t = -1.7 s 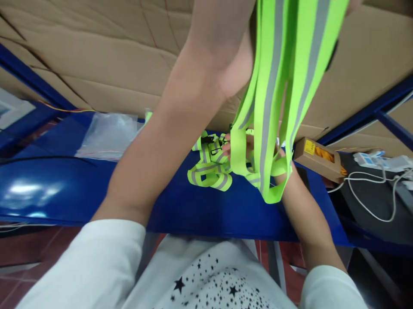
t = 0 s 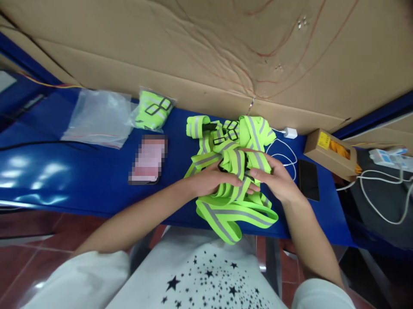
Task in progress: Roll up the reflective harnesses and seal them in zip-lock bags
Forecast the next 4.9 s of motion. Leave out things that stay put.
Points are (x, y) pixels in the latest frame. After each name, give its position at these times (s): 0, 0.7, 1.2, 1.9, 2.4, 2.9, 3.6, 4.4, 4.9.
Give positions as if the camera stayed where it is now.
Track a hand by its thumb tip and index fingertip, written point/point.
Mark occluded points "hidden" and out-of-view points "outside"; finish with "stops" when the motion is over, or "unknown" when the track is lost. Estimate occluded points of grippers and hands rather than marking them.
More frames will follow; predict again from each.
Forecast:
neon green reflective harness: (236, 191) (251, 179) (243, 189) (234, 182) (248, 164) (244, 168) (232, 183) (237, 174) (249, 169)
left hand: (245, 187)/(255, 177) (259, 198)/(268, 198) (245, 180)/(251, 178) (239, 186)/(247, 179) (255, 183)/(269, 179) (251, 186)/(252, 186) (247, 186)/(250, 167) (244, 181)/(249, 172) (256, 192)/(257, 186)
right hand: (247, 170)/(241, 153) (271, 162)/(271, 152) unknown

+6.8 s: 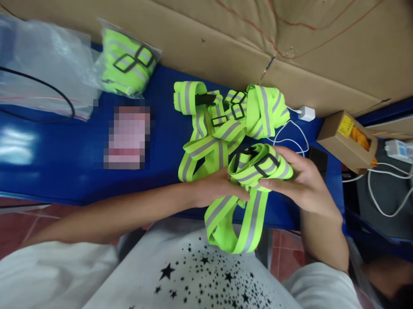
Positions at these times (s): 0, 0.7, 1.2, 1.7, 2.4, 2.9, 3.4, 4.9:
neon green reflective harness: (253, 176) (258, 169) (254, 177) (237, 178) (245, 165) (259, 153) (232, 152) (259, 160)
left hand: (256, 205)/(262, 189) (259, 202)/(265, 198) (258, 207)/(261, 200) (251, 199)/(263, 174) (249, 188)/(250, 171) (250, 174)/(252, 161) (251, 178)/(258, 134) (224, 154)/(236, 127)
right hand: (258, 184)/(259, 151) (264, 172)/(267, 136) (267, 188)/(260, 148) (252, 180)/(230, 163) (245, 173)/(250, 148) (255, 164)/(274, 136) (235, 182)/(227, 170) (254, 169)/(259, 144)

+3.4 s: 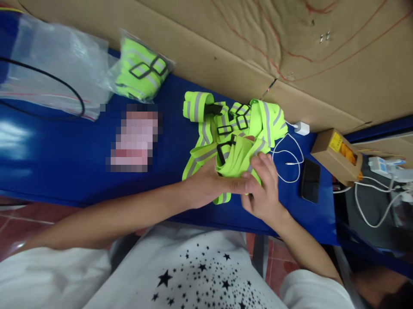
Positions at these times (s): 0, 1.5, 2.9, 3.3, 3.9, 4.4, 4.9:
neon green reflective harness: (240, 160) (262, 169) (258, 181) (255, 179) (250, 179) (254, 175) (258, 173)
clear zip-lock bag: hidden hidden (237, 128) (240, 126) (229, 123) (216, 128) (217, 153)
left hand: (261, 186)/(264, 146) (234, 163)/(245, 138) (248, 153)/(241, 155) (247, 160)/(244, 162) (221, 171)/(268, 153) (232, 159)/(253, 144) (242, 178)/(246, 152)
right hand: (238, 189)/(235, 177) (257, 177)/(263, 155) (253, 193)/(252, 166) (252, 183)/(247, 162) (248, 177)/(244, 161) (257, 163)/(255, 156) (256, 167)/(260, 152)

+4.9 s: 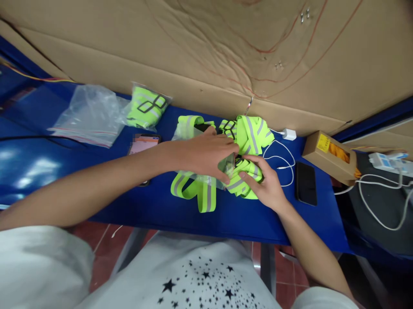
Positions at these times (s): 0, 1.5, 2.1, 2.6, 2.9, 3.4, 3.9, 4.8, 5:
neon green reflective harness: (244, 178) (250, 188) (259, 186) (255, 173) (245, 178) (238, 185) (228, 188) (215, 191) (215, 190)
clear zip-lock bag: (205, 163) (213, 181) (224, 178) (232, 176) (237, 176) (238, 182) (230, 183) (216, 187) (215, 185)
left hand: (229, 183)/(232, 160) (257, 199)/(261, 164) (270, 202)/(275, 160) (278, 181)/(282, 147) (272, 162)/(268, 140) (258, 180)/(260, 165) (238, 175)/(246, 163) (217, 156)/(224, 163) (218, 158)/(223, 164)
right hand: (241, 172)/(244, 158) (257, 174)/(252, 171) (279, 164)/(269, 168) (278, 187)/(258, 153) (265, 169)/(264, 161) (262, 176)/(255, 168) (251, 181)/(253, 179) (246, 174)/(249, 178) (246, 175)/(246, 175)

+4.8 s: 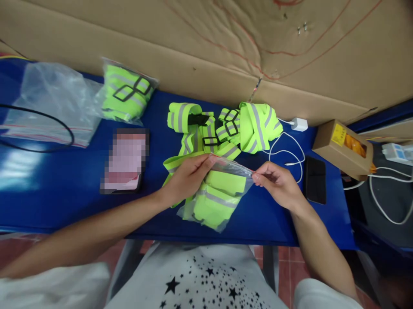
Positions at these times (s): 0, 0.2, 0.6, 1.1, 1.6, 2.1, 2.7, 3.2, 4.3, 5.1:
neon green reflective harness: (217, 197) (217, 195) (227, 200) (228, 196) (228, 200) (229, 202) (229, 206) (231, 214) (236, 221) (233, 232)
clear zip-lock bag: (218, 192) (218, 190) (229, 193) (229, 192) (228, 196) (229, 197) (229, 202) (231, 209) (236, 217) (233, 228)
left hand: (219, 157)/(226, 164) (220, 160)/(226, 166) (203, 142)/(208, 152) (222, 178)/(222, 154) (226, 174)/(227, 172) (225, 172)/(229, 173) (228, 176)/(231, 178) (230, 182)/(233, 184) (233, 188)/(240, 188) (236, 195)/(231, 200)
right hand: (252, 176)/(256, 179) (252, 177)/(252, 176) (256, 175)/(261, 178) (257, 177)/(259, 177) (257, 176)/(259, 178) (256, 173)/(260, 176) (253, 176)/(255, 179) (249, 184)/(251, 183) (247, 189)/(247, 190) (237, 199)/(236, 197)

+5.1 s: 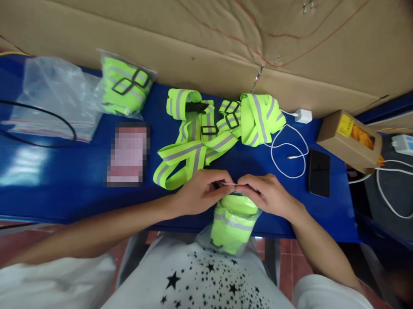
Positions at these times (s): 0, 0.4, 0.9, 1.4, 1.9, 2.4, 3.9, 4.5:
neon green reflective harness: (234, 222) (238, 226) (237, 231) (250, 208) (311, 138) (349, 147) stops
clear zip-lock bag: (234, 219) (237, 220) (237, 223) (251, 196) (311, 135) (346, 143) stops
neon green reflective harness: (196, 137) (196, 137) (196, 137) (196, 137) (196, 142) (204, 146) (229, 148) (229, 154)
left hand: (237, 188)/(232, 193) (235, 183)/(236, 185) (230, 180)/(237, 173) (232, 188)/(231, 152) (192, 121)/(194, 94) (207, 107)/(222, 88) (250, 126)/(249, 107) (247, 132)/(247, 112)
right hand: (238, 191)/(238, 189) (246, 189)/(259, 194) (255, 189)/(261, 195) (257, 197)/(253, 159) (311, 134)/(329, 123) (227, 122)/(231, 89) (269, 117)/(278, 79) (270, 122)/(253, 100)

